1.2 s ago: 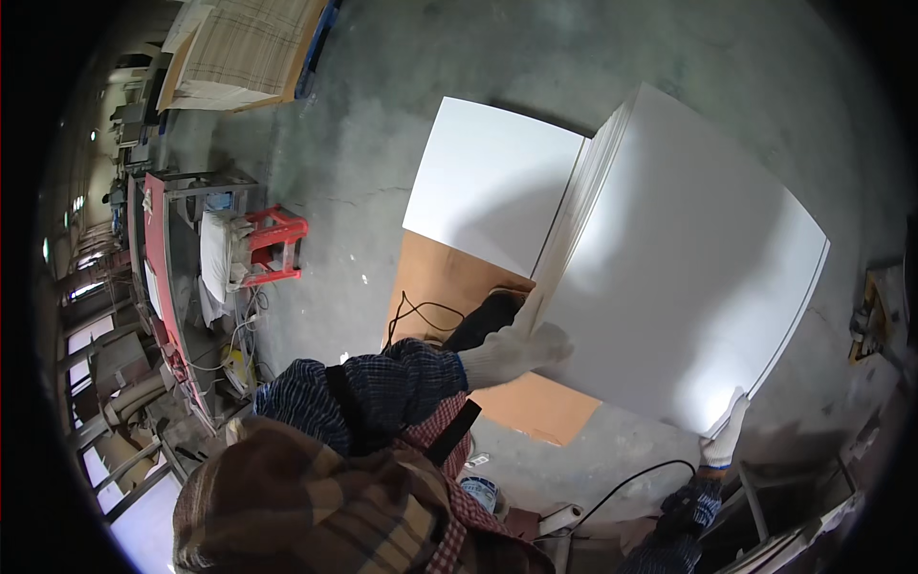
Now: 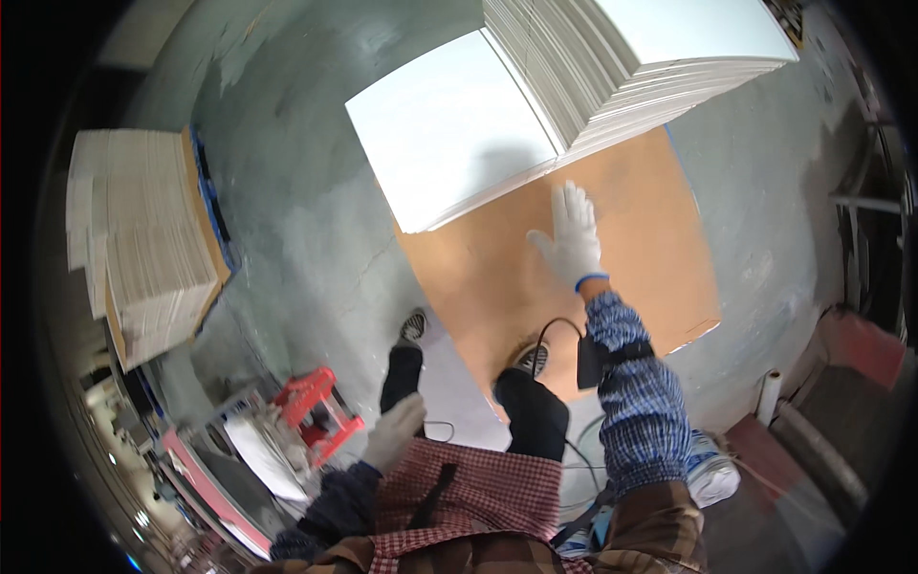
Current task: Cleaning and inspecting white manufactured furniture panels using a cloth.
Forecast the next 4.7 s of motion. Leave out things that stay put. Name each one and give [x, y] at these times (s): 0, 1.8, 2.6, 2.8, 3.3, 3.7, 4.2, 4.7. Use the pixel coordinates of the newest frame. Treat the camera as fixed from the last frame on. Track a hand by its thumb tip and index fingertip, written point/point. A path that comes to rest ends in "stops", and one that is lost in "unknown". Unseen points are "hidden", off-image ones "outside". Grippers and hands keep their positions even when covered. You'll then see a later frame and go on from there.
left hand: [420, 412]/[419, 400] [347, 73]/[344, 68] [350, 79]/[343, 69] [364, 94]/[361, 79] [375, 286]/[384, 265] [363, 367]/[361, 358] [356, 360]/[352, 354] [374, 358]/[365, 351]
right hand: [536, 231]/[561, 184] [369, 220]/[408, 219] [371, 223]/[406, 221] [385, 235]/[408, 232] [447, 314]/[454, 308] [458, 388]/[454, 379] [448, 375]/[444, 365] [458, 371]/[452, 361]

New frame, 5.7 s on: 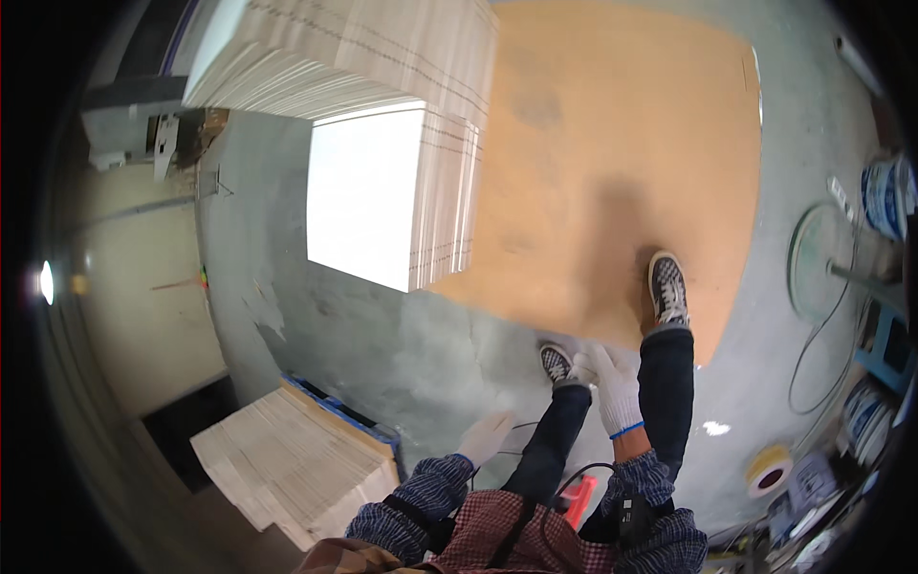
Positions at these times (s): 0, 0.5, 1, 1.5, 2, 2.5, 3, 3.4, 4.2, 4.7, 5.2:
left hand: [511, 419]/[509, 420] [491, 458]/[490, 448] [548, 493]/[562, 487] [571, 503]/[587, 494] [562, 502]/[578, 493] [568, 503]/[584, 493] [541, 504]/[557, 497] [512, 491]/[525, 486] [439, 487]/[449, 484] [413, 505]/[413, 504] [449, 537]/[454, 533]
right hand: [595, 346]/[584, 346] [601, 328]/[610, 365] [494, 371]/[518, 400] [458, 449]/[469, 467] [453, 450]/[466, 468] [443, 461]/[454, 477] [420, 457]/[438, 474] [384, 426]/[404, 446] [309, 409]/[329, 429] [296, 436]/[311, 451] [298, 489]/[305, 487]

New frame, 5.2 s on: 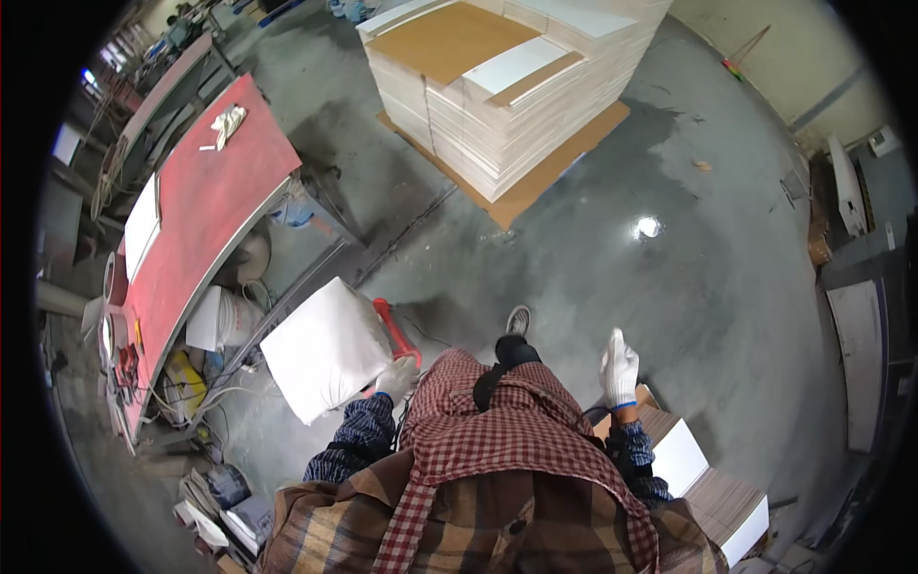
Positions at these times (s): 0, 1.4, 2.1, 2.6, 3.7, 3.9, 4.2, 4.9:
left hand: [419, 371]/[419, 371] [376, 149]/[382, 158] [466, 36]/[471, 45] [511, 32]/[510, 35] [463, 19]/[459, 24] [442, 16]/[443, 8] [442, 10]/[444, 2] [441, 8]/[437, 4]
right hand: [612, 334]/[607, 360] [556, 126]/[545, 143] [593, 91]/[586, 98] [600, 83]/[613, 90] [624, 93]/[622, 101] [609, 97]/[614, 106] [609, 91]/[611, 98] [624, 64]/[618, 81]

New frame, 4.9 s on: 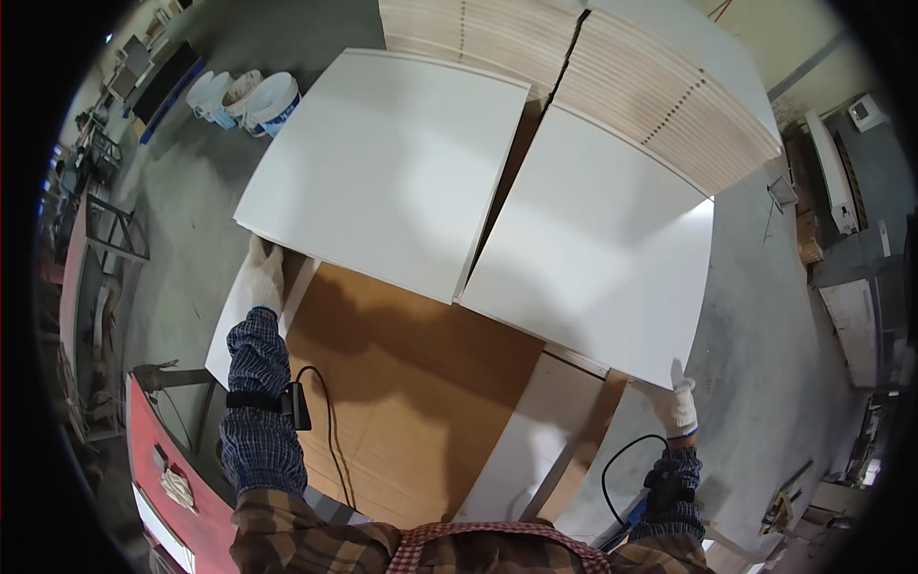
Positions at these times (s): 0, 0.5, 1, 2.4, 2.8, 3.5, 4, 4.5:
bundle of white drilled furniture panels: [595, 244] [624, 261] [646, 318] [605, 476] [603, 473] [620, 469] [590, 458] [559, 484]
left hand: [281, 246]/[270, 223] [328, 367]/[319, 347] [441, 399]/[429, 370] [496, 519]/[466, 488] [488, 497]/[455, 458] [510, 509]/[466, 476] [522, 464]/[471, 418] [520, 512]/[479, 461]
right hand: [680, 376]/[652, 354] [675, 346]/[652, 338] [641, 413]/[626, 399] [653, 470]/[654, 451] [643, 482]/[645, 465] [677, 441]/[655, 422] [673, 424]/[651, 416] [688, 406]/[664, 392]

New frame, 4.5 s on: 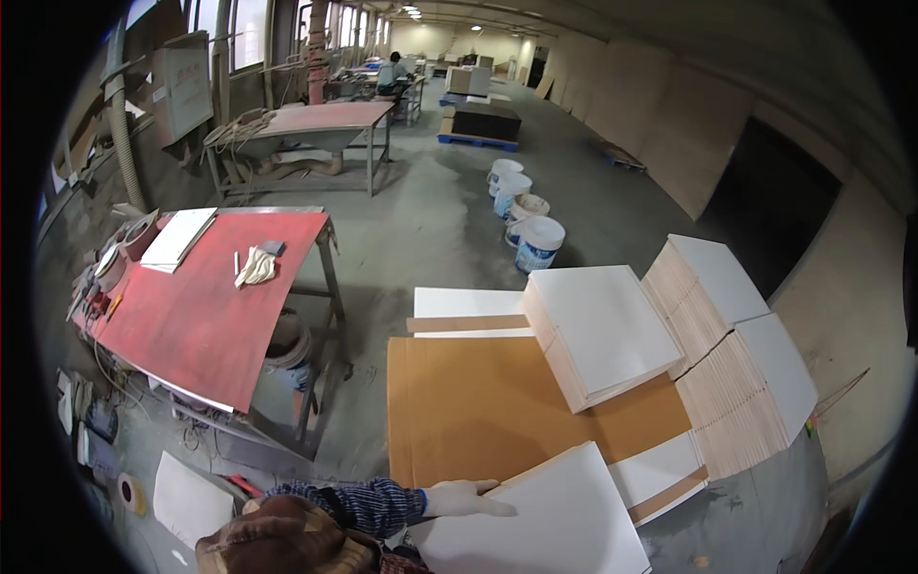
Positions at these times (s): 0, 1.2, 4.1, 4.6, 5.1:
bundle of white drilled furniture panels: [538, 528] [226, 422] [192, 373] [213, 382] [203, 358]
left hand: [514, 511]/[497, 486] [167, 405]/[184, 412] [134, 369]/[140, 359] [151, 410]/[153, 403] [148, 339]/[158, 345]
right hand: outside [316, 397]/[314, 405] [290, 362]/[294, 354] [288, 367]/[292, 360] [261, 388]/[263, 391]

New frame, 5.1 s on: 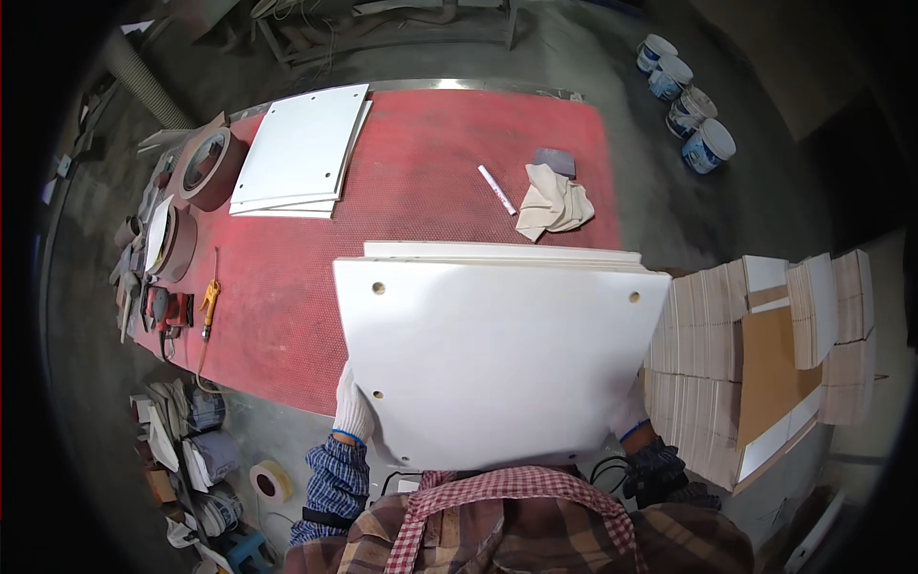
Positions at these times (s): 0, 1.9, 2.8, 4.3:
bundle of white drilled furniture panels: [499, 359] [516, 350] [516, 369] [489, 426]
left hand: [357, 360]/[371, 353] [454, 569]/[434, 568] outside [373, 426]/[377, 418]
right hand: [608, 375]/[597, 372] [632, 469]/[634, 474] [582, 506]/[583, 512] [576, 441]/[593, 416]

